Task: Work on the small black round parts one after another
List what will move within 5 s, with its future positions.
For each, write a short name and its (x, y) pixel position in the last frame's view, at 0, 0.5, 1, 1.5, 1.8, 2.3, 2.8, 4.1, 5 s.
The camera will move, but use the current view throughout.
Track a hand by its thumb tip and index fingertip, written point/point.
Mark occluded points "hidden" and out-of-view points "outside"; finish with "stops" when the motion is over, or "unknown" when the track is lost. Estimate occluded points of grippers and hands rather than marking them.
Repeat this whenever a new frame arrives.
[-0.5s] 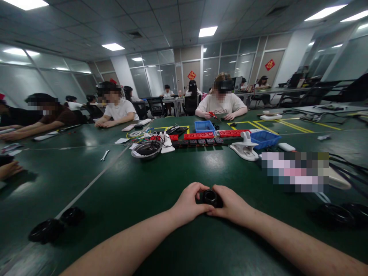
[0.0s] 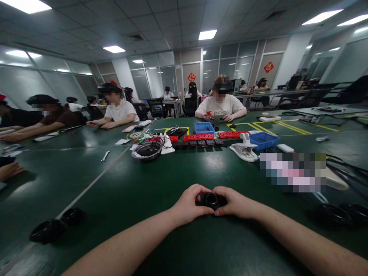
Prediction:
right hand: (215, 215)/(213, 203) (212, 215)/(208, 196) (212, 212)/(211, 200) (218, 213)/(210, 203) (212, 214)/(214, 202) (215, 214)/(210, 202) (208, 212)/(214, 203) (218, 213)/(213, 205) (208, 210)/(204, 192)

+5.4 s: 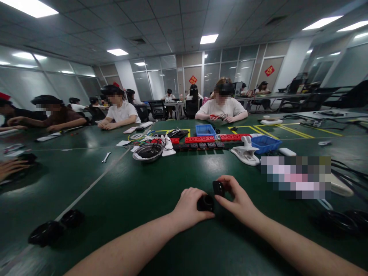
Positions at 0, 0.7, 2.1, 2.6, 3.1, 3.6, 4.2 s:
black round ring nut: (219, 188) (223, 189) (223, 192) (223, 192) outside (329, 266) outside
black threaded round fitting: (206, 202) (201, 198) outside outside outside outside hidden
left hand: (214, 217)/(208, 199) (211, 208)/(201, 196) (228, 243)/(223, 222) (223, 240)/(222, 222) (222, 238)/(224, 224) stops
right hand: (218, 196)/(217, 182) (222, 191)/(225, 179) outside (226, 200)/(234, 182) outside/(262, 256) unknown

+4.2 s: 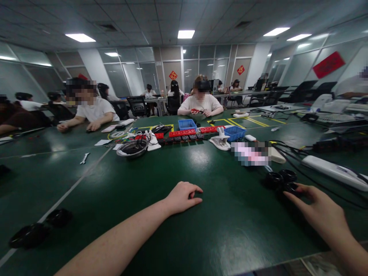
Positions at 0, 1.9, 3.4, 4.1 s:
black round fitting with ring nut: (29, 235) (84, 248) (186, 173) (186, 175)
left hand: (203, 201)/(204, 193) (99, 248)/(90, 244) (187, 178)/(187, 167) (190, 180)/(185, 171)
right hand: (288, 194)/(298, 192) (186, 192)/(184, 192) (191, 183)/(188, 177) (187, 182)/(191, 177)

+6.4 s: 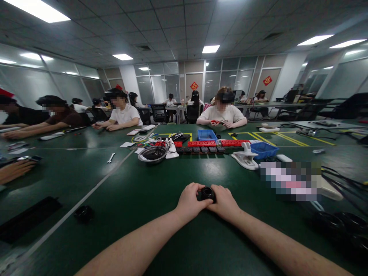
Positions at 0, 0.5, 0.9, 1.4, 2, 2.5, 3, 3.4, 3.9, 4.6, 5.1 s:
left hand: (210, 202)/(206, 189) (210, 206)/(211, 190) (211, 206)/(210, 191) (210, 206)/(212, 191) (212, 205)/(213, 192) (212, 206)/(211, 193) (211, 207)/(212, 193) (212, 207)/(210, 194) (211, 206)/(208, 194) (211, 207)/(209, 194) (209, 203)/(206, 191)
right hand: (207, 203)/(210, 195) (215, 210)/(208, 201) (210, 211)/(211, 199) (214, 210)/(207, 199) (214, 210)/(210, 201) (210, 213)/(205, 195) (215, 210)/(208, 202) (214, 211)/(212, 202) (207, 213)/(205, 196) (214, 209)/(208, 201) (206, 207)/(208, 197)

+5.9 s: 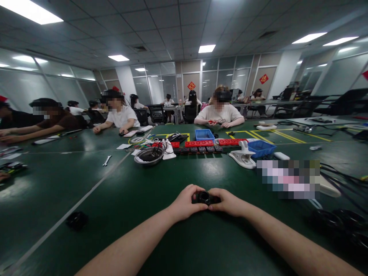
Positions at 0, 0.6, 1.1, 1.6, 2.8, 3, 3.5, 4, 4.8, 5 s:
right hand: (210, 209)/(207, 203) (203, 209)/(202, 193) (210, 208)/(204, 203) (204, 205)/(209, 199) (206, 209)/(210, 199) (205, 205)/(207, 198) (210, 207)/(202, 199) (210, 209)/(205, 199) stops

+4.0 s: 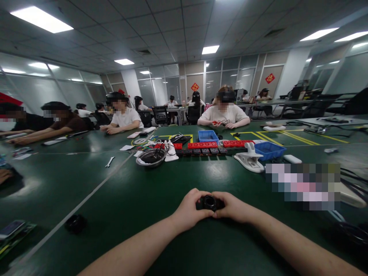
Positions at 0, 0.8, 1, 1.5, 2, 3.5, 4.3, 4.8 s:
right hand: (214, 217)/(208, 206) (215, 218)/(206, 207) (214, 218)/(207, 209) (212, 224)/(216, 209) (211, 225)/(206, 206) (216, 219)/(209, 209) (212, 221)/(214, 208) (215, 224)/(207, 207)

